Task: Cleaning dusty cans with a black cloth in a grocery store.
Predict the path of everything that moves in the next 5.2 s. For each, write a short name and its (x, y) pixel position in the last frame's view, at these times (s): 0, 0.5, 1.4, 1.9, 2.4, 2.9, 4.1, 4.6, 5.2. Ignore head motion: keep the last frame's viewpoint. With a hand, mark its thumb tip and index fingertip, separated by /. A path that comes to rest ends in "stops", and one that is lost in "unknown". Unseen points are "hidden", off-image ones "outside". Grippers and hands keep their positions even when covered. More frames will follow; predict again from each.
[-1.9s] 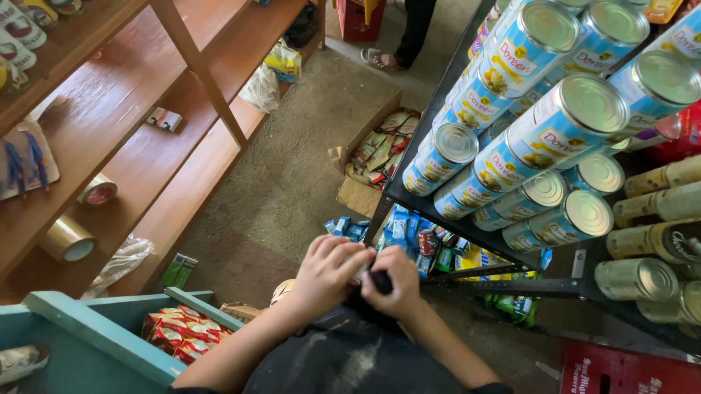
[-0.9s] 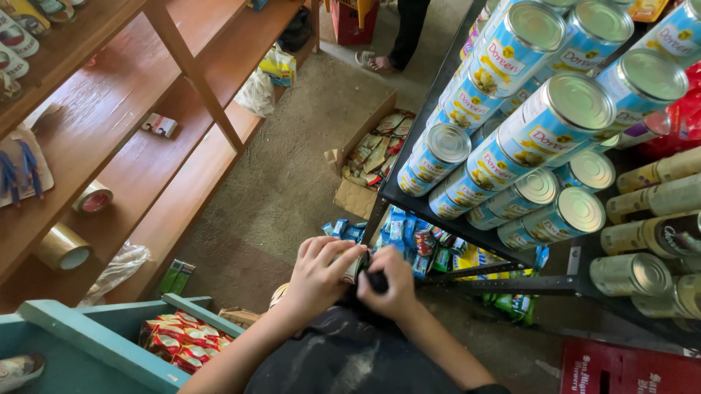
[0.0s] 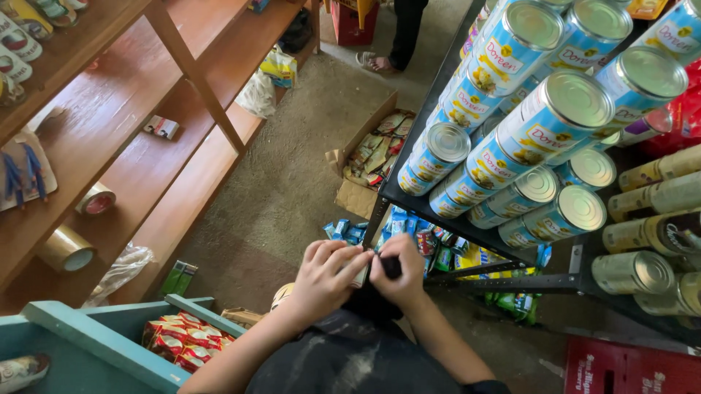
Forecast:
Century tuna can with green lid: (358, 273) (353, 265) (355, 271) (353, 268) (359, 265) (346, 269) (224, 245) (202, 245) (221, 240)
black cloth: (379, 289) (368, 295) (376, 289) (369, 297) (382, 286) (367, 295) (251, 267) (232, 246) (240, 241)
left hand: (359, 274)/(373, 251) (347, 269)/(364, 245) (348, 280)/(366, 251) (351, 272)/(367, 247) (355, 273)/(369, 245) (347, 275)/(355, 247) (235, 248)/(217, 224) (209, 245)/(192, 224) (233, 244)/(209, 215)
right hand: (372, 256)/(383, 259) (355, 273)/(366, 273) (367, 253)/(377, 253) (358, 269)/(369, 270) (380, 244)/(389, 249) (352, 267)/(361, 266) (231, 259)/(238, 250) (208, 218)/(218, 212) (216, 208)/(229, 201)

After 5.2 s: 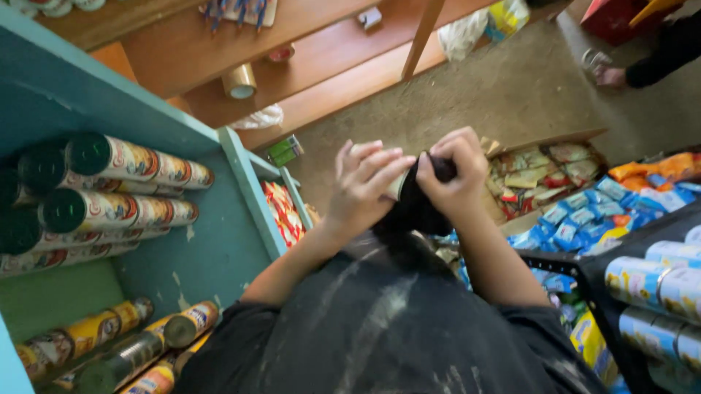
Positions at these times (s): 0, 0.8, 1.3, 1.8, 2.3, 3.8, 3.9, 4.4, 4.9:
Century tuna can with green lid: (395, 184) (401, 182) (402, 193) (400, 188) (391, 198) (378, 173) (381, 176) (392, 190) (407, 193)
black cloth: (416, 202) (403, 232) (412, 227) (423, 227) (420, 224) (389, 235) (397, 229) (421, 218) (426, 221)
left hand: (394, 191)/(413, 160) (395, 181)/(414, 165) (399, 194)/(418, 169) (405, 202)/(411, 163) (373, 165)/(398, 174) (382, 173)/(381, 156) (389, 186)/(383, 151) (403, 184)/(391, 160) (390, 174)/(398, 136)
right hand: (421, 156)/(437, 160) (394, 201)/(408, 199) (418, 183)/(430, 185) (429, 179)/(439, 180) (409, 177)/(426, 174) (370, 208)/(386, 201) (394, 186)/(410, 183) (423, 160)/(433, 161) (447, 156)/(449, 158)

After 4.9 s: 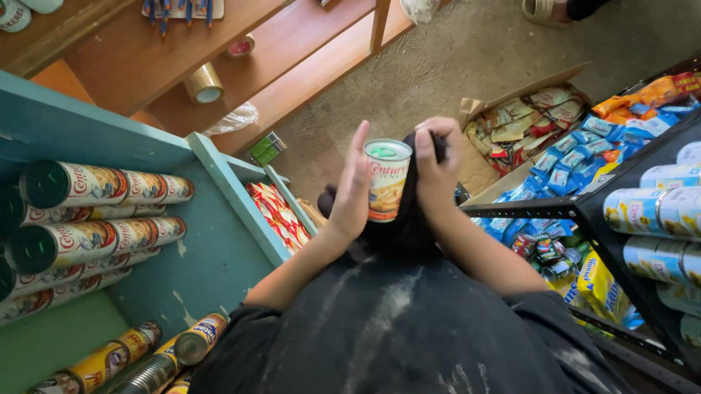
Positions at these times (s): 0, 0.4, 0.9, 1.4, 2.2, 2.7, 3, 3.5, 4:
Century tuna can with green lid: (384, 181) (382, 171) (373, 152) (365, 173) (369, 177) (366, 180) (377, 186) (363, 171) (365, 164)
black cloth: (409, 206) (405, 208) (381, 208) (392, 199) (401, 193) (389, 209) (404, 210) (382, 219) (379, 219)
left hand: (363, 164)/(367, 123) (384, 167)/(382, 132) (353, 137)/(367, 125) (374, 151)/(371, 148) (368, 163)/(368, 136) (351, 161)/(370, 152) (396, 190)/(370, 155) (360, 179)/(345, 133) (372, 169)/(361, 143)
right hand: (419, 136)/(422, 138) (408, 148)/(422, 150) (365, 169)/(382, 158) (387, 135)/(397, 132) (398, 125)/(410, 127) (400, 140)/(408, 144) (412, 135)/(416, 135) (383, 169)/(399, 168) (374, 169)/(390, 167)

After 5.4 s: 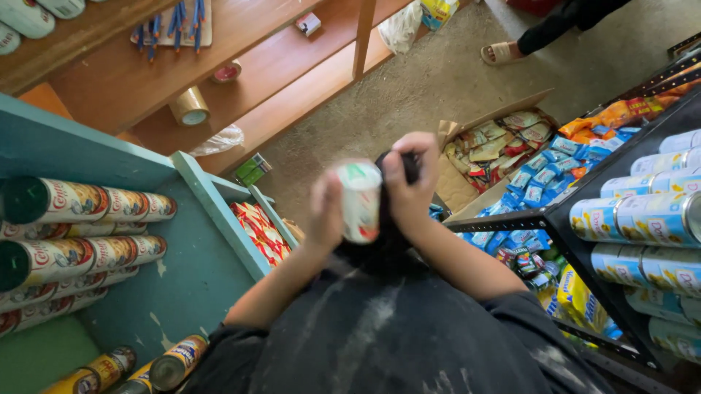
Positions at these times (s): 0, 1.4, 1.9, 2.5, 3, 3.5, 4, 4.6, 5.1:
Century tuna can with green lid: (359, 200) (336, 185) (330, 168) (343, 181) (339, 167) (343, 168) (363, 196) (344, 173) (358, 188)
black cloth: (390, 210) (366, 214) (356, 216) (381, 205) (370, 230) (370, 227) (394, 207) (365, 233) (388, 216)
left hand: (335, 176)/(366, 169) (310, 163)/(328, 147) (315, 164)/(329, 146) (368, 187)/(349, 164) (325, 161)/(331, 139) (326, 159)/(345, 160) (371, 186)/(367, 158) (343, 168)/(329, 156) (348, 185)/(346, 147)
right hand: (389, 155)/(397, 151) (355, 179)/(369, 157) (335, 221)/(347, 205) (373, 166)/(382, 151) (346, 183)/(361, 175) (335, 200)/(346, 191) (391, 155)/(393, 151) (345, 200)/(360, 190) (382, 167)/(389, 166)

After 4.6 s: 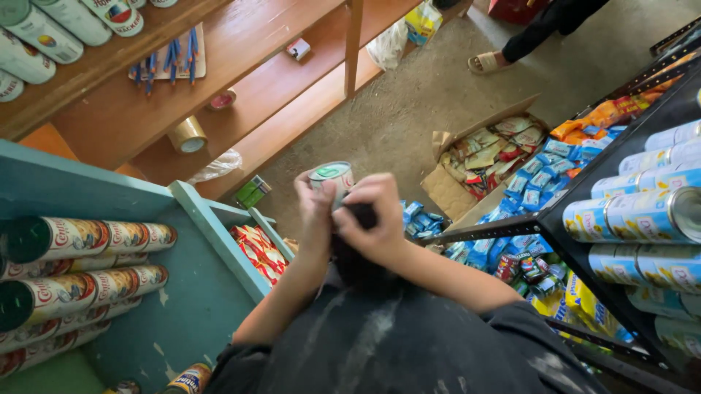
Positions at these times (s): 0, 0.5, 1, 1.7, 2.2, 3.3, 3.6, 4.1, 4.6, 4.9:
Century tuna can with green lid: (333, 186) (346, 200) (354, 192) (355, 187) (350, 195) (351, 207) (349, 185) (341, 214) (332, 212) (331, 217)
black cloth: (357, 243) (378, 225) (380, 220) (378, 223) (375, 233) (384, 231) (393, 208) (383, 240) (370, 244) (384, 246)
left hand: (331, 182)/(318, 170) (335, 198)/(333, 160) (334, 178)/(341, 147) (348, 187)/(350, 145) (321, 173)/(334, 142) (342, 189)/(343, 157) (326, 170)/(345, 175) (328, 197)/(335, 200) (314, 197)/(326, 197) (311, 201)/(327, 202)
right hand: (335, 212)/(349, 202) (368, 177)/(375, 176) (378, 165)/(384, 163) (376, 166)/(384, 165) (371, 193)/(379, 186) (366, 170)/(365, 159) (381, 180)/(397, 160) (380, 191)/(390, 193) (367, 209)/(374, 218) (366, 203)/(375, 208)

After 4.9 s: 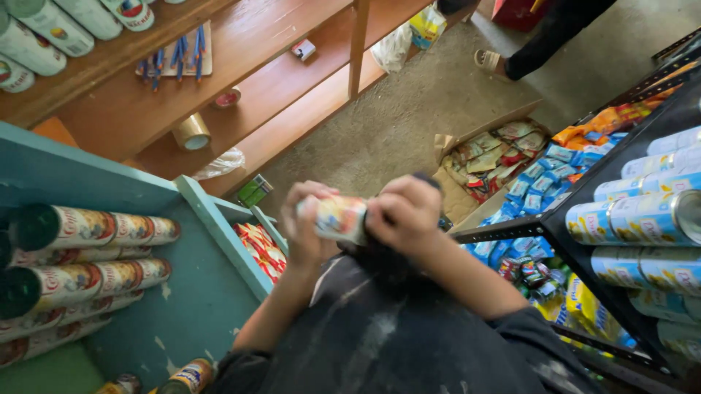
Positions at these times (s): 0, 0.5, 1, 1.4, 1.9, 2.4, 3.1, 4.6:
Century tuna can with green lid: (334, 217) (335, 204) (334, 205) (333, 209) (333, 207) (331, 208) (327, 207) (323, 200)
black cloth: (386, 246) (378, 224) (375, 239) (374, 230) (372, 247) (375, 244) (373, 246) (368, 235)
left hand: (314, 200)/(330, 202) (321, 183)/(327, 186) (324, 185)/(332, 186) (323, 191)/(330, 191) (324, 189)/(333, 192) (316, 186)/(324, 189) (314, 186)/(323, 189) (310, 182)/(316, 186)
right hand: (368, 203)/(378, 208) (369, 183)/(380, 193) (365, 187)/(373, 191) (366, 179)/(373, 183) (364, 195)/(370, 201) (364, 191)/(370, 197) (354, 203)/(359, 208) (355, 177)/(360, 183)

